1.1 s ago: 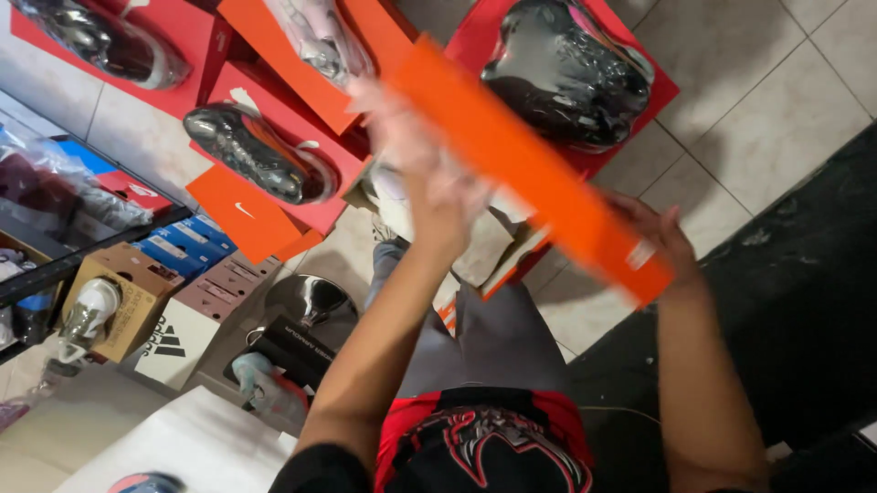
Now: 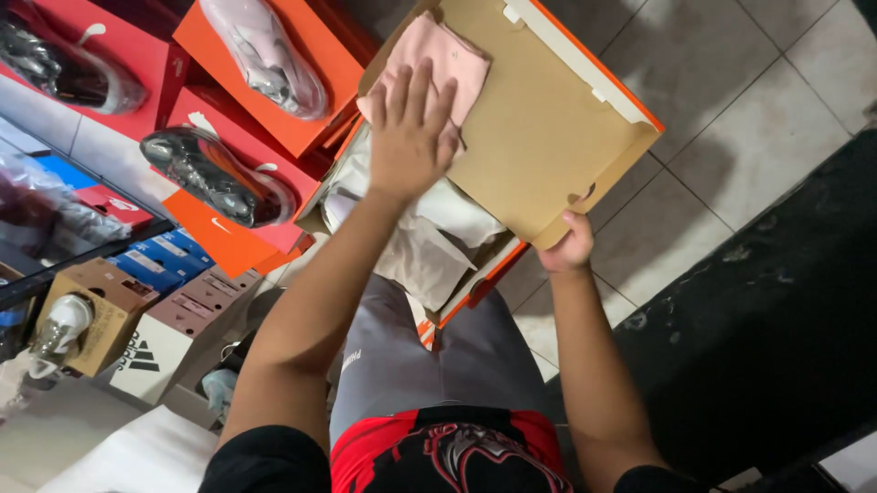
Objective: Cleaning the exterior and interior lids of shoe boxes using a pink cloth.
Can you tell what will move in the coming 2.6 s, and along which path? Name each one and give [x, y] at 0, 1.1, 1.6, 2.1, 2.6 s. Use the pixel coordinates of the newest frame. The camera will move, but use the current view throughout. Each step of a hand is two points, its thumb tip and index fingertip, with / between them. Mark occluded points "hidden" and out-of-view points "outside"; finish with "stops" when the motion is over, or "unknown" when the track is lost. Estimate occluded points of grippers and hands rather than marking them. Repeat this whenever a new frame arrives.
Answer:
pink cloth: [430, 75] [466, 41] [449, 34] [473, 67] [465, 63]
orange shoe box with hinged lid: [500, 157] [499, 166] [490, 158] [514, 179] [509, 174]
left hand: [459, 130]/[458, 82] [509, 101]/[509, 53] [492, 95]/[481, 42] [510, 133]/[508, 85] [498, 120]/[494, 72]
right hand: [567, 213]/[568, 171] [567, 216]/[568, 175] [562, 225]/[567, 178] [584, 244]/[588, 202] [586, 241]/[597, 203]

